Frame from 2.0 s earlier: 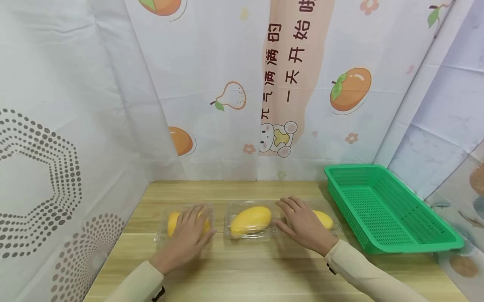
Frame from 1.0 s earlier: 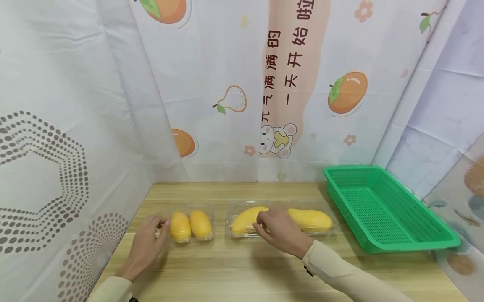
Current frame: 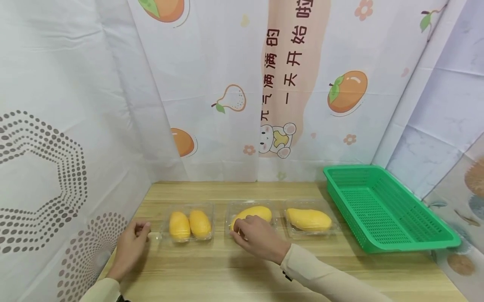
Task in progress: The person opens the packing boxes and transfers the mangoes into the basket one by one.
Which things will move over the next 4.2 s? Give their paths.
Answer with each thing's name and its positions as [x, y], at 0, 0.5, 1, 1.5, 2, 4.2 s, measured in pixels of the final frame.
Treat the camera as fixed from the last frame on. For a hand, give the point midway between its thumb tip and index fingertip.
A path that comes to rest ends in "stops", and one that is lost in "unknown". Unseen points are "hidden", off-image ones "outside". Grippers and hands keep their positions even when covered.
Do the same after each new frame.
left hand: [143, 225] [151, 235] [156, 240] [157, 244] [157, 246] unknown
right hand: [230, 237] [220, 237] [214, 239] [206, 240] [194, 244] [146, 260]

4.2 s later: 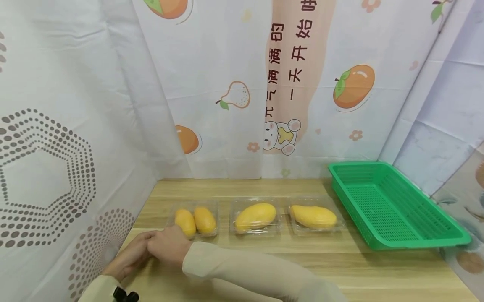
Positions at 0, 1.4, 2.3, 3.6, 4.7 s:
right hand: [153, 255] [158, 245] [161, 241] [161, 239] [181, 236]

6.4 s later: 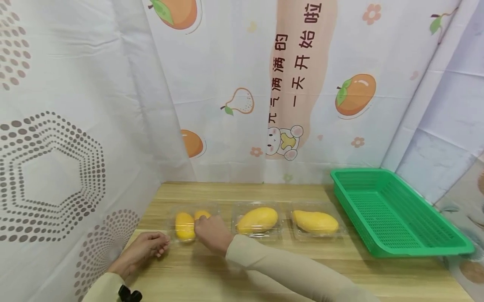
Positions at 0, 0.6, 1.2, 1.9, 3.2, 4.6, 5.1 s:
clear plastic clamshell box: [194, 223] [194, 222] [194, 221] [193, 219] [194, 213] [196, 210] [196, 209]
right hand: [200, 230] [199, 230] [198, 230] [198, 219] [211, 192] [219, 193] [218, 196]

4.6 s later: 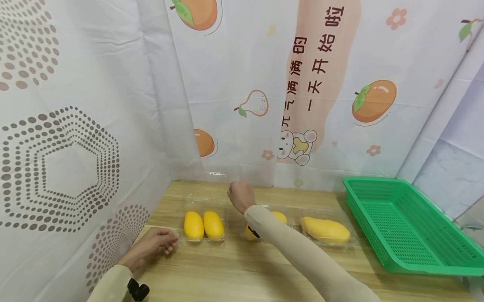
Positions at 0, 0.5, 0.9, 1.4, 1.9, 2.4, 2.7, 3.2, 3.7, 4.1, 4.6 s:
right hand: [229, 194] [228, 197] [228, 198] [228, 200] [229, 205] [228, 210] [228, 211] [229, 209] [225, 211] [214, 222] [209, 229]

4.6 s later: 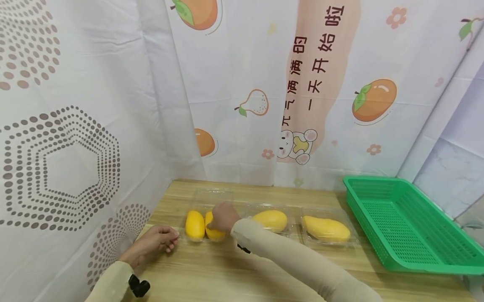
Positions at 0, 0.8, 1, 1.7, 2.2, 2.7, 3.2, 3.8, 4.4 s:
small yellow mango: [215, 226] [213, 225] [213, 224] [212, 220] [210, 220] [207, 216] [206, 213] [210, 208] [217, 205]
right hand: [209, 228] [205, 235] [205, 236] [206, 228] [206, 228] [203, 217] [203, 215] [206, 211] [215, 208]

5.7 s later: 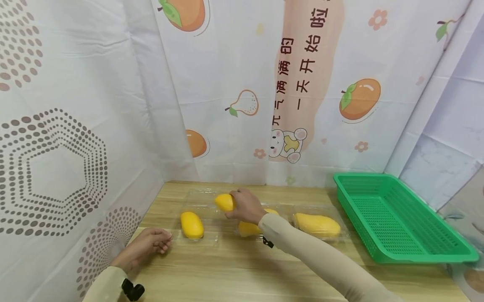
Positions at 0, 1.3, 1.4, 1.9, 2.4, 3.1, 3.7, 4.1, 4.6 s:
small yellow mango: [227, 203] [243, 200] [244, 200] [255, 197] [261, 197] [273, 194] [281, 194] [288, 194] [297, 193]
right hand: [224, 207] [240, 204] [241, 203] [252, 201] [259, 199] [270, 198] [279, 198] [286, 198] [295, 198]

